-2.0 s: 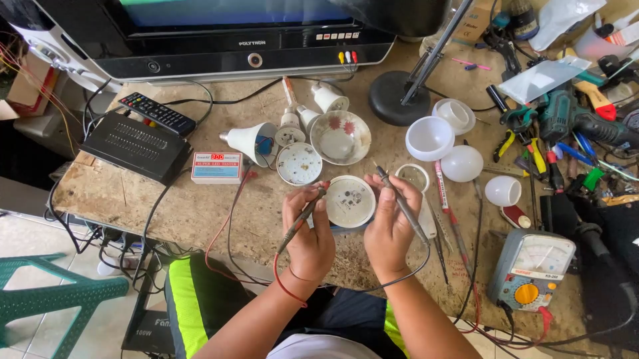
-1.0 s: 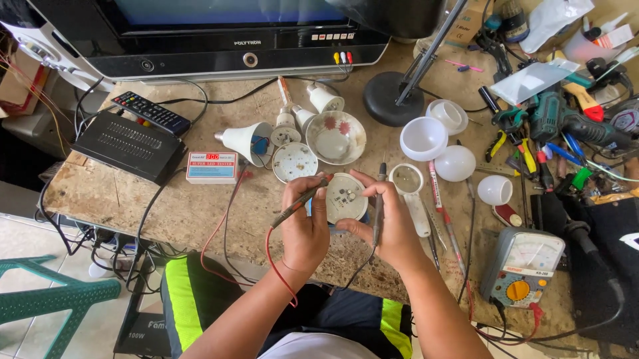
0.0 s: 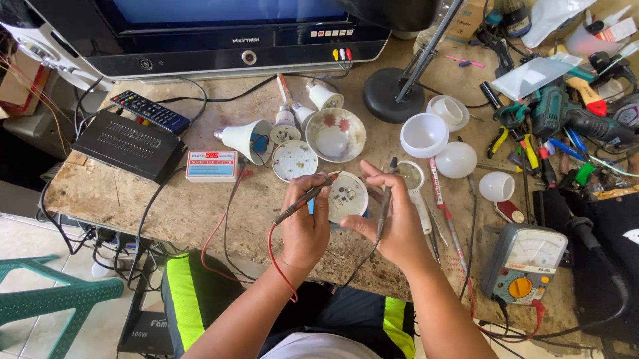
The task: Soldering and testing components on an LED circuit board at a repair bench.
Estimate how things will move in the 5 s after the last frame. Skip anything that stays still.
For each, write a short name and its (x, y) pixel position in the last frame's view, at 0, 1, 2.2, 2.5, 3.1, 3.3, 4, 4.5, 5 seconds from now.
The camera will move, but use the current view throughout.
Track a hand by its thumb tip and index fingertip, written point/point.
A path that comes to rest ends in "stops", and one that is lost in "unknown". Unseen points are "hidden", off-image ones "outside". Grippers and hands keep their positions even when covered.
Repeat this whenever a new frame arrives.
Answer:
test probe with red lead: (303, 200) (292, 203) (290, 202) (289, 202) (283, 202) (283, 203) (277, 200) stops
test probe with black lead: (386, 199) (398, 214) (387, 204) (385, 204) (383, 203) (383, 203) (376, 202) stops
blue bulb holder box: (336, 221) (324, 224) stops
left hand: (323, 186)/(322, 184) (316, 191)/(316, 188) (314, 189)/(314, 189) (312, 189)/(314, 188) (307, 191)/(307, 190) (305, 191)/(304, 191) (296, 190)/(299, 189) stops
right hand: (336, 222)/(365, 188) (373, 204)/(376, 196) (361, 198)/(361, 190) (360, 197)/(360, 190) (355, 195)/(356, 188) (355, 195)/(357, 189) (350, 193)/(351, 188) stops

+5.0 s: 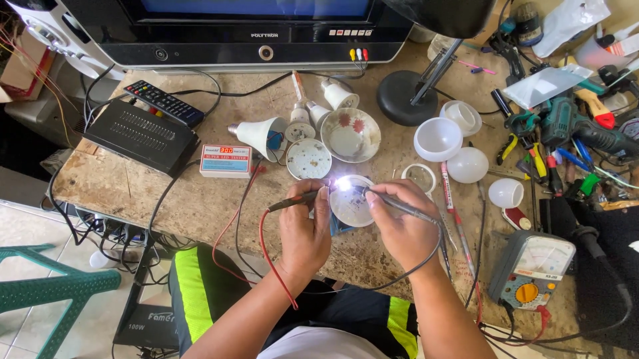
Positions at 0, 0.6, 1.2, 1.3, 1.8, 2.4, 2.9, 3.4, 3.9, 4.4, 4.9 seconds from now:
left hand: (320, 191)/(320, 189) (314, 189)/(321, 192) (315, 190)/(319, 191) (313, 191)/(315, 191) (309, 190)/(318, 192) (305, 190)/(313, 193) (307, 191)/(314, 192) (311, 193)/(315, 194) stops

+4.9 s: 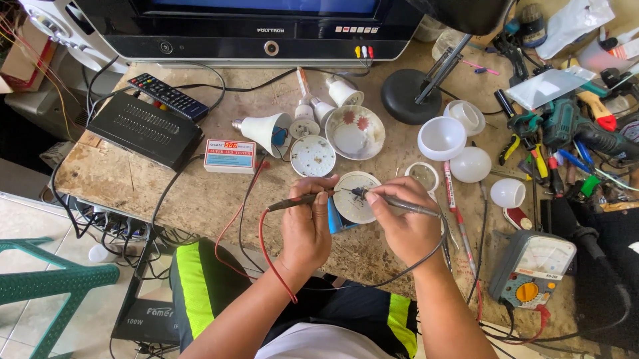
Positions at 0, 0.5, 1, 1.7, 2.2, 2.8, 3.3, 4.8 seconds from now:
test probe with red lead: (300, 200) (300, 200) (295, 191) (297, 193) (297, 200) (323, 211) (328, 210) (320, 208)
test probe with black lead: (397, 202) (398, 203) (407, 204) (400, 203) (394, 200) (420, 197) (414, 203) (411, 201)
blue bulb holder box: (337, 221) (337, 221) (337, 221) (344, 222) (346, 222) (353, 226) stops
left hand: (319, 192)/(323, 195) (321, 194)/(321, 194) (317, 184)/(324, 187) (318, 183)/(324, 183) (321, 190)/(323, 189) (345, 197)/(337, 193) (346, 197)/(341, 192) (338, 194)/(335, 191)
right hand: (371, 193)/(374, 192) (372, 198)/(373, 196) (384, 195)/(382, 191) (353, 226)/(379, 192) (338, 214)/(389, 189) (396, 188)/(404, 172) (389, 195)/(390, 187) (386, 192)/(388, 188)

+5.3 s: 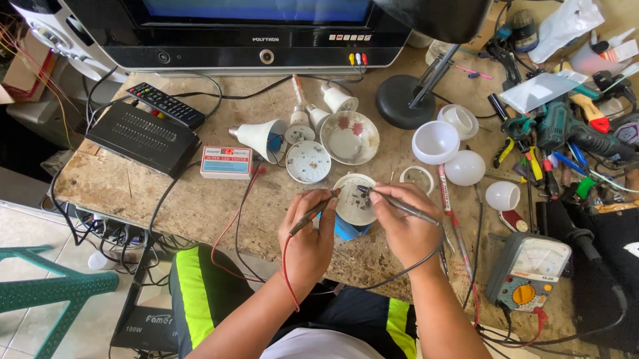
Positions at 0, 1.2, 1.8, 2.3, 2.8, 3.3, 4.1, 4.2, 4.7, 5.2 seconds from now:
test probe with red lead: (313, 212) (303, 211) (304, 210) (296, 210) (298, 210) (300, 210) (300, 216) (301, 217) (309, 228) (307, 223)
left hand: (330, 199)/(328, 197) (320, 201)/(319, 199) (323, 200)/(321, 199) (315, 200)/(316, 199) (317, 202)/(317, 199) (318, 202)/(317, 200) (319, 206)/(318, 204) (321, 207)/(319, 204) (326, 212)/(325, 209) (326, 210)/(325, 207)

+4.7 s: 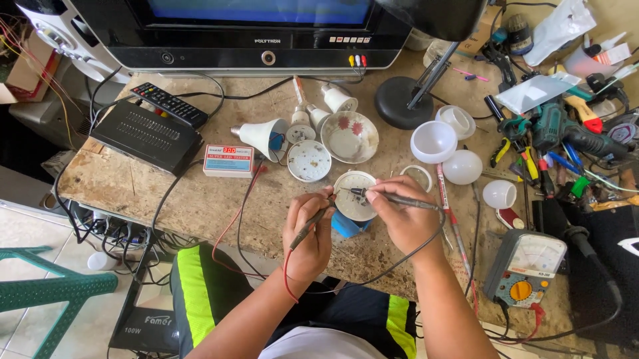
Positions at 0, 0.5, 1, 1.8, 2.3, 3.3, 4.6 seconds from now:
test probe with red lead: (312, 221) (310, 217) (313, 192) (314, 201) (313, 202) (309, 201) (303, 202)
test probe with black lead: (396, 198) (404, 199) (416, 218) (403, 202) stops
left hand: (328, 207)/(326, 203) (328, 205)/(327, 202) (333, 186)/(331, 183) (334, 191)/(332, 189) (334, 191)/(332, 190) (329, 190)/(327, 189) (319, 193)/(319, 192)
right hand: (371, 196)/(372, 191) (378, 193)/(378, 189) (396, 207)/(394, 202) (378, 195)/(380, 191) (381, 197)/(380, 191) (378, 192)/(379, 189) (375, 193)/(376, 190)

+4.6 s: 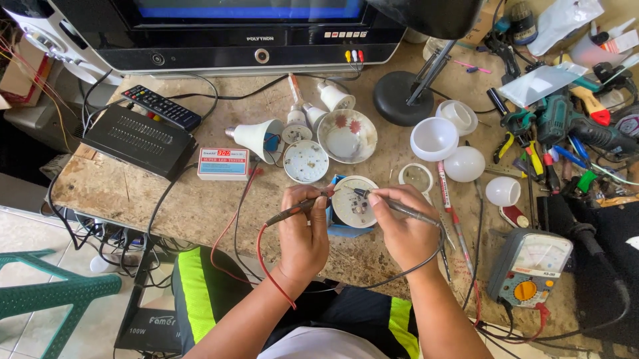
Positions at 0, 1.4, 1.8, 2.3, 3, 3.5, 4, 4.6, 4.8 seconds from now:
test probe with red lead: (299, 207) (294, 213) (299, 213) (300, 214) (297, 215) (302, 200) (316, 183) (313, 203) (313, 203)
test probe with black lead: (397, 205) (405, 196) (400, 196) (398, 197) (401, 191) (412, 203) (419, 226) (416, 203) (415, 204)
white bulb with round LED board: (356, 201) (356, 201) (356, 201) (356, 201) (356, 201) (356, 201) (369, 203) stops
left hand: (314, 198)/(315, 197) (314, 204)/(314, 203) (318, 204)/(318, 202) (322, 204)/(318, 202) (319, 207)/(319, 205) (323, 194)/(324, 194) (339, 182)/(339, 181) (333, 197)/(332, 194) (333, 196)/(332, 193)
right hand: (372, 197)/(373, 193) (378, 193)/(377, 188) (375, 193)/(375, 191) (371, 196)/(371, 193) (376, 192)/(375, 189) (388, 199)/(387, 196) (395, 218)/(392, 213) (392, 196)/(391, 192) (391, 197)/(389, 195)

